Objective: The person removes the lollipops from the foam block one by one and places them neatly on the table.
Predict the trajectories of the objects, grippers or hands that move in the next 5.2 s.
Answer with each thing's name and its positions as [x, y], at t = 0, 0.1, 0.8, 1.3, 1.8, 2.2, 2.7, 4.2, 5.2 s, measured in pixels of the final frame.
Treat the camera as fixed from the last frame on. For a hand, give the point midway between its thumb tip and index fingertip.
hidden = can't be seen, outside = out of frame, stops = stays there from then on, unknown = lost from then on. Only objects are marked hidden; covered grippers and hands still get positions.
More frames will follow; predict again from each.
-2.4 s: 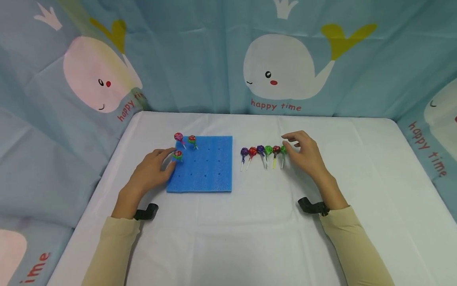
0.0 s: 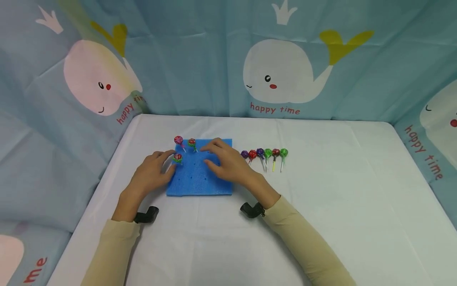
green and red lollipop: [178, 159] [178, 159] [178, 159] [177, 159] [180, 160] [179, 159] [178, 160] [184, 162] [244, 150]
right hand: [198, 157] [195, 157] [173, 161] [170, 163] [171, 162] [171, 161] [170, 160] [175, 164] [240, 151]

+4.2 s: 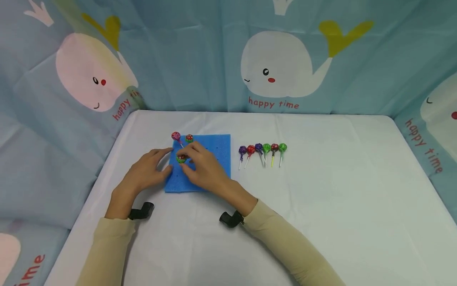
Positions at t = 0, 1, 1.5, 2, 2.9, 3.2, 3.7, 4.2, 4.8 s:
green and red lollipop: [181, 159] [242, 146] [275, 140] [280, 140] [289, 144] [290, 146] stops
right hand: [172, 160] [238, 147] [271, 140] [277, 140] [286, 142] stops

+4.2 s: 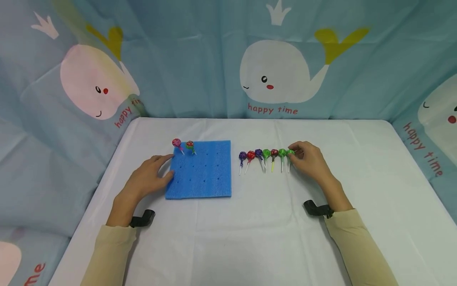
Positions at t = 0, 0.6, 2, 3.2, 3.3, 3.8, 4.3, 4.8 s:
right hand: [287, 152] [287, 150] [254, 144] [195, 141] [190, 141] [179, 144] [181, 147] [181, 148]

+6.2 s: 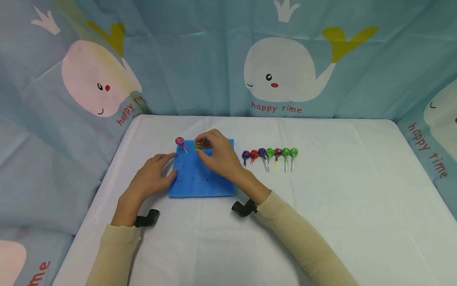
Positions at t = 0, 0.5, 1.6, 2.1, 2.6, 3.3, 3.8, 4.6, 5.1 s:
green and red lollipop: [199, 145] [213, 147] [253, 146] [271, 149] [287, 145] [302, 143] [303, 148] [303, 153] [303, 152]
right hand: [190, 146] [206, 147] [248, 147] [268, 149] [283, 145] [299, 143] [301, 147] [301, 152] [300, 151]

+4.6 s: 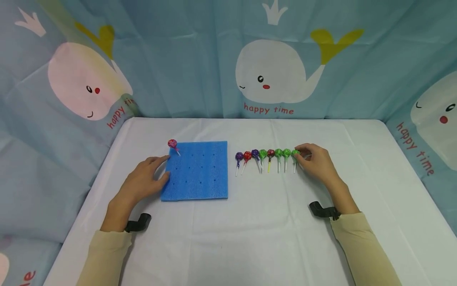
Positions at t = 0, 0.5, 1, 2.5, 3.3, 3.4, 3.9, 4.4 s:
right hand: [293, 152] [292, 152] [293, 152] [295, 145] [289, 148] [289, 148] [291, 141] [255, 141]

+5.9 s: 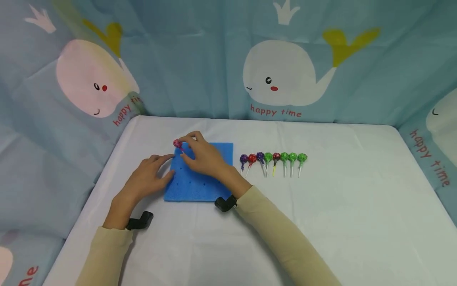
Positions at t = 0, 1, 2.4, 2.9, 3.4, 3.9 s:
pink lollipop: [178, 144] [179, 149] [213, 150] [236, 149] [260, 155] [271, 153]
right hand: [174, 148] [170, 151] [205, 152] [229, 151] [255, 156] [266, 155]

